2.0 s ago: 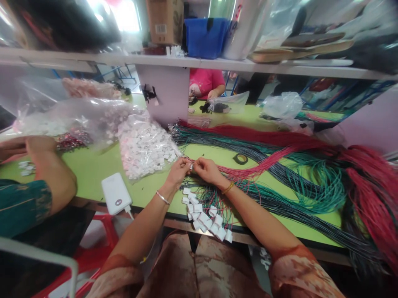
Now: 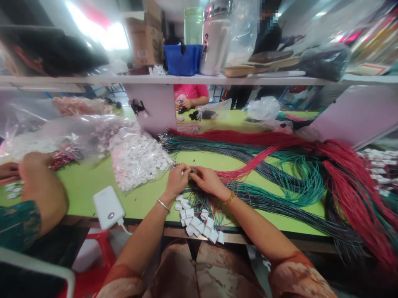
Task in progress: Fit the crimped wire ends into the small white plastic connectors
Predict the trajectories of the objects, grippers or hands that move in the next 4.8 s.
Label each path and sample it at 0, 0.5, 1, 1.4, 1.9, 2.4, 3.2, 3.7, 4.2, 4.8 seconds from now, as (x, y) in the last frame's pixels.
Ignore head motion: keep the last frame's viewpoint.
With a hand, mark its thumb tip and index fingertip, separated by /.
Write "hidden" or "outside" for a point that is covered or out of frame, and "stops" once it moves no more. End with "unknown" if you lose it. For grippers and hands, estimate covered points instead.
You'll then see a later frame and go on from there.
black tape roll: (193, 173) (195, 178) (190, 165) (190, 157) (195, 180) (202, 168) (210, 155) (208, 159) stops
left hand: (189, 170)/(190, 174) (193, 175)/(196, 178) (195, 177)/(197, 182) (189, 170)/(188, 171) (186, 173)/(189, 175) (193, 172)/(188, 179) (211, 192)/(209, 189) (226, 222)/(220, 215) (162, 170)/(163, 169) (170, 160)/(171, 160)
right hand: (191, 172)/(197, 177) (186, 171)/(195, 178) (190, 172)/(186, 166) (191, 156)/(193, 146) (192, 173)/(196, 181) unknown

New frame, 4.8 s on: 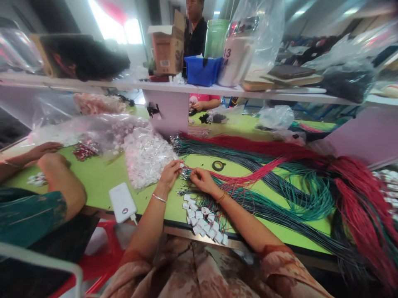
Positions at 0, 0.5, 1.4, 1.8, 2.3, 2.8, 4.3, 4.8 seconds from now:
small white connector with wires: (182, 166) (180, 164) (189, 172) (189, 172) (190, 172) (185, 171) (191, 171) (190, 171)
left hand: (182, 164)/(182, 163) (180, 162)/(179, 164) (189, 169)/(190, 169) (190, 169)/(191, 170) (192, 168)/(192, 169) (188, 170)/(189, 170) (192, 168)/(190, 170) (191, 168)/(190, 168)
right hand: (192, 177)/(192, 179) (194, 177)/(194, 179) (194, 175)/(197, 180) (195, 177)/(197, 182) (192, 175)/(194, 179) (198, 173)/(198, 173) (195, 172)/(199, 176) (192, 171)/(197, 176)

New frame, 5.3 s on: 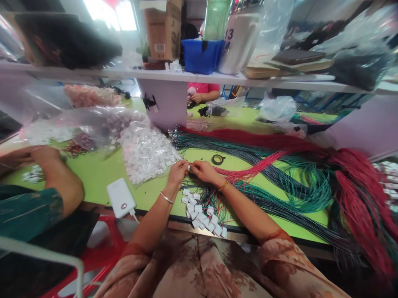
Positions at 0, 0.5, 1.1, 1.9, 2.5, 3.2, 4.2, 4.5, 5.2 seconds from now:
left hand: (190, 163)/(190, 165) (188, 164)/(188, 166) (188, 161)/(185, 161) (193, 163)/(191, 166) (238, 236)/(239, 232) (173, 164)/(175, 160) (188, 160)/(188, 162) (190, 160)/(188, 164) (192, 160)/(191, 164)
right hand: (192, 165)/(194, 171) (198, 159)/(199, 162) (192, 159)/(194, 162) (194, 167)/(197, 171) (193, 175)/(193, 175) (194, 167)/(195, 169) (195, 168)/(196, 169) (193, 168)/(196, 170) (190, 167)/(194, 171)

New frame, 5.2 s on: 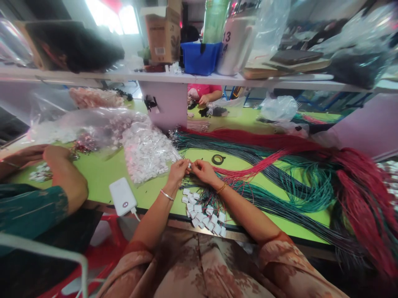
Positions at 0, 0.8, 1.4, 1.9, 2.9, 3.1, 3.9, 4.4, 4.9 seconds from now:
right hand: (190, 167)/(194, 171) (199, 160)/(199, 161) (194, 154)/(195, 157) (195, 161)/(196, 164) (191, 165)/(194, 169) (191, 165)/(194, 169) (198, 160)/(199, 163) (204, 157)/(204, 158) (194, 154)/(195, 156)

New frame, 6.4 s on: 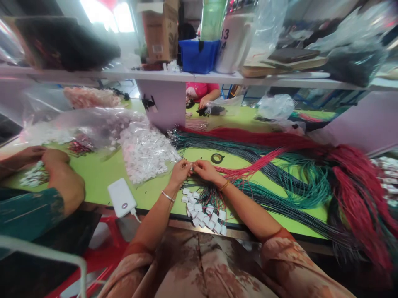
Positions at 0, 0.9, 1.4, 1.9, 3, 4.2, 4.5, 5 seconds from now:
black tape roll: (217, 158) (214, 154) (199, 167) (201, 175) (194, 159) (221, 222) (237, 257) (222, 153)
left hand: (194, 162)/(191, 166) (195, 169)/(193, 171) (195, 164)/(194, 169) (196, 168)/(197, 168) (195, 170)/(196, 169) (205, 173)/(199, 179) (203, 170)/(200, 177) (232, 211)/(223, 202)
right hand: (193, 167)/(198, 171) (211, 152)/(213, 156) (202, 165)/(203, 170) (208, 160)/(208, 163) (195, 157)/(197, 152) unknown

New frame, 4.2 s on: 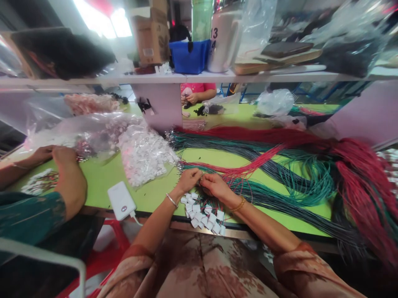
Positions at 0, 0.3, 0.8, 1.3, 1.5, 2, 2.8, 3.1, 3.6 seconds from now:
black tape roll: (216, 225) (230, 260) (219, 153) (224, 154) stops
left hand: (203, 173)/(197, 180) (201, 170)/(198, 178) (230, 211)/(221, 202) (223, 199)/(218, 193) (178, 166)/(178, 167) (168, 167)/(168, 163) (183, 161)/(184, 157) (183, 160)/(182, 162) (184, 160)/(182, 162)

